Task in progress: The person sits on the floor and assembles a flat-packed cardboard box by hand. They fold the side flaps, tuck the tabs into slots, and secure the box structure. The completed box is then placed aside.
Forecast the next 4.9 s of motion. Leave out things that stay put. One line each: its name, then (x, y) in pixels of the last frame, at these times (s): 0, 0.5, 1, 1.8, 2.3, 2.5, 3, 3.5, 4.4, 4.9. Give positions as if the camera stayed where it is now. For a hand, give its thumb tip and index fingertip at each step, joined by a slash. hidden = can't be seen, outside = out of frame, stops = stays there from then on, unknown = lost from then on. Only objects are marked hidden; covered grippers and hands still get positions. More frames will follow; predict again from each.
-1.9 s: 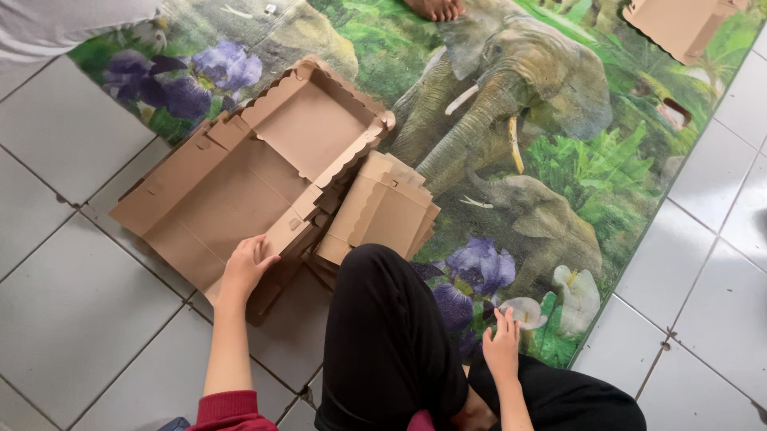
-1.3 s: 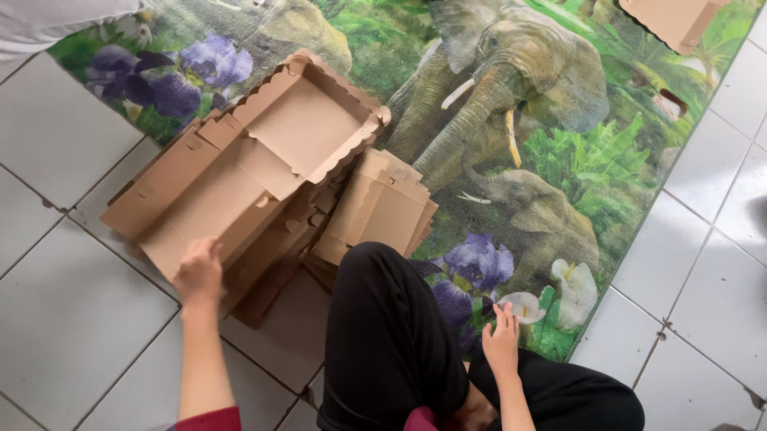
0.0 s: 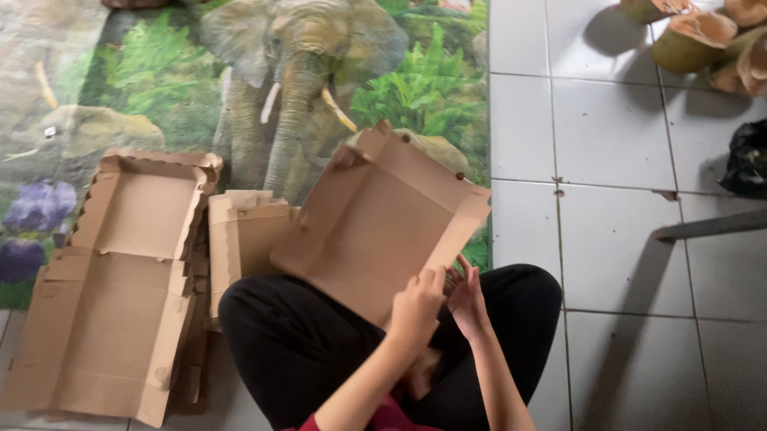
brown scalloped-edge cardboard box blank: (383, 218) (398, 223) (415, 65) (411, 178) (413, 178) (429, 204) (421, 249) (400, 73) (400, 223) (413, 213)
left hand: (439, 303)/(439, 272) (415, 309)/(423, 293) (331, 264)/(333, 253) (349, 257)/(337, 249) (331, 260)/(305, 250) (302, 211)/(296, 217) (352, 191)/(361, 168) (280, 48)/(267, 18) (364, 253)/(354, 239) (352, 241)/(366, 250)
right hand: (476, 270)/(459, 255) (454, 258)/(475, 222) (491, 108)/(528, 56) (457, 223)/(472, 215) (462, 228)/(464, 206) (486, 241)/(489, 206) (524, 280)/(509, 271) (551, 167)/(555, 142) (416, 299)/(404, 262) (429, 278)/(412, 240)

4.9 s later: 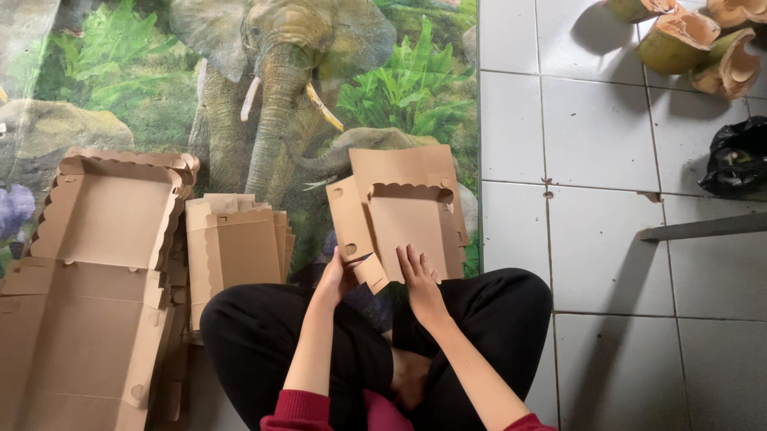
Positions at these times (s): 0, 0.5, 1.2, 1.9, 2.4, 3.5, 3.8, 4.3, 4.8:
brown scalloped-edge cardboard box blank: (400, 218) (391, 225) (394, 208) (392, 208) (390, 207) (385, 199) stops
left hand: (337, 247)/(351, 255) (310, 199)/(342, 196) (343, 268)/(328, 271) (362, 277)/(356, 253) (372, 291)/(363, 257) (398, 294)/(366, 254) stops
right hand: (418, 286)/(400, 248) (418, 300)/(396, 268) (383, 272)/(384, 230) (415, 266)/(410, 251) (423, 283)/(420, 242) (422, 226)/(416, 190) (422, 229)/(417, 198) (425, 275)/(420, 244) (423, 250)/(415, 215)

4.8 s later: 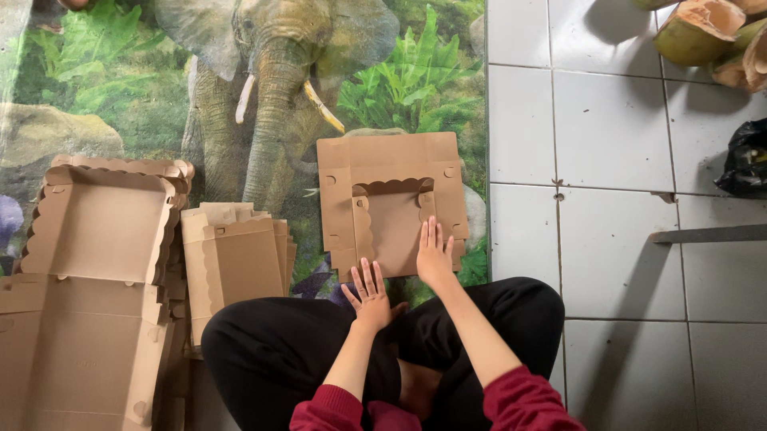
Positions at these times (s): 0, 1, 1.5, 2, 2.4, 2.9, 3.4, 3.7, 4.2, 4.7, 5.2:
brown scalloped-edge cardboard box blank: (392, 207) (392, 208) (391, 207) (393, 207) (393, 207) (393, 209) (393, 209) (393, 208) (393, 208) (396, 213) (398, 224)
left hand: (407, 305)/(375, 264) (407, 305)/(375, 264) (397, 301)/(380, 270) (408, 306)/(374, 267) (407, 304)/(380, 272) (392, 314)/(375, 279) (375, 318)/(365, 286) (378, 319)/(367, 285) (371, 291)/(366, 284) (403, 302)/(401, 289) (383, 296)/(374, 268)
right hand: (434, 261)/(426, 224) (414, 310)/(412, 289) (368, 266)/(361, 241) (377, 253)/(356, 208) (361, 243)/(347, 206) (384, 290)/(362, 250) (378, 282)/(357, 245) (378, 244)/(357, 210) (392, 305)/(369, 270) (438, 255)/(456, 241) (447, 278)/(457, 253)

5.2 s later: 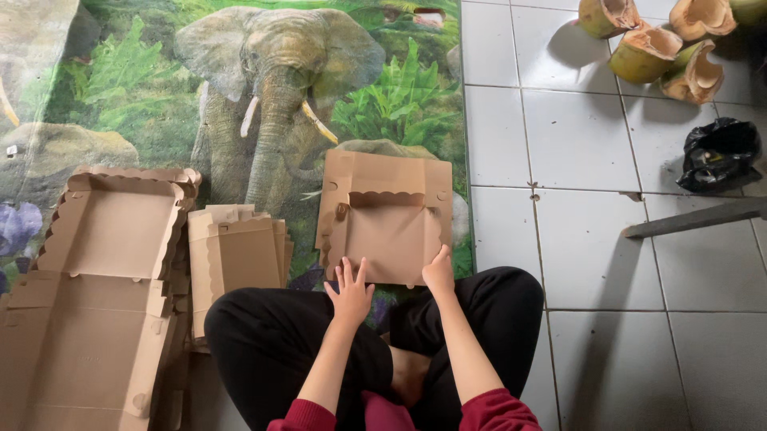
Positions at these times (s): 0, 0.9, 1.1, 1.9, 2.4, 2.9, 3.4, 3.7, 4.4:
left hand: (373, 286)/(364, 260) (382, 280)/(354, 256) (382, 280)/(354, 256) (391, 294)/(355, 258) stops
right hand: (433, 268)/(442, 246) (419, 240)/(419, 205) (418, 242)/(417, 207) (366, 236)/(350, 215) (370, 235)/(356, 200) (362, 221)/(351, 194) (365, 249)/(360, 210) (350, 238)/(335, 200) (420, 225)/(427, 201)

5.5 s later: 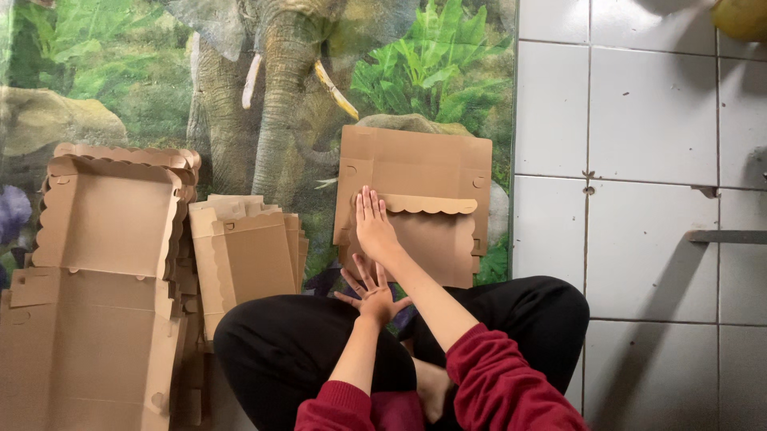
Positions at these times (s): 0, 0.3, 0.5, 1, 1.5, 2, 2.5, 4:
brown scalloped-edge cardboard box blank: (413, 206) (414, 207) (414, 206) (415, 206) (414, 206) (414, 209) (414, 208) (426, 258)
left hand: (415, 301)/(376, 259) (416, 299)/(375, 255) (414, 301)/(377, 255) (415, 301)/(376, 256) (405, 298)/(375, 262) (414, 301)/(376, 256) (416, 301)/(375, 256) (342, 275)/(330, 257)
right hand: (369, 226)/(359, 196) (409, 244)/(401, 203) (451, 248)/(452, 203) (447, 228)/(460, 197) (366, 219)/(362, 191) (454, 251)/(451, 205) (409, 234)/(416, 202) (511, 322)/(514, 333)

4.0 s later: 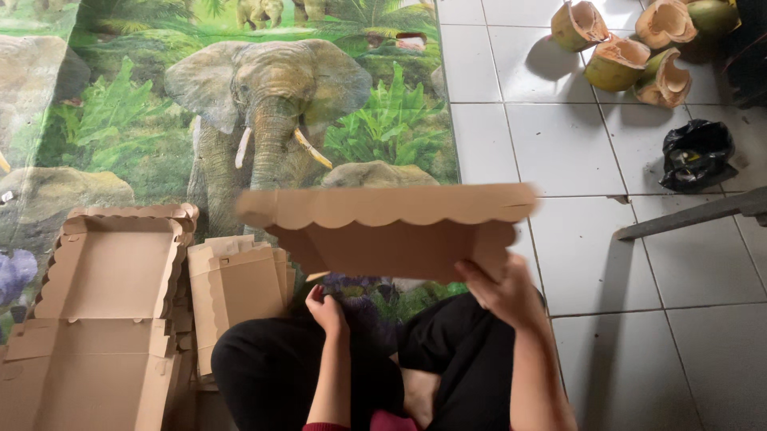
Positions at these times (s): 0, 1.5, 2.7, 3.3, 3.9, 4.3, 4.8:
brown scalloped-edge cardboard box blank: (389, 233) (382, 189) (374, 184) stops
left hand: (329, 301)/(316, 286) (379, 294)/(368, 266) (413, 310)/(412, 280) stops
right hand: (460, 273)/(464, 282) (427, 263)/(435, 238) (414, 266)/(406, 231) (411, 221)/(404, 191) (409, 237)/(407, 215) (414, 265)/(413, 240) (416, 285)/(416, 263)

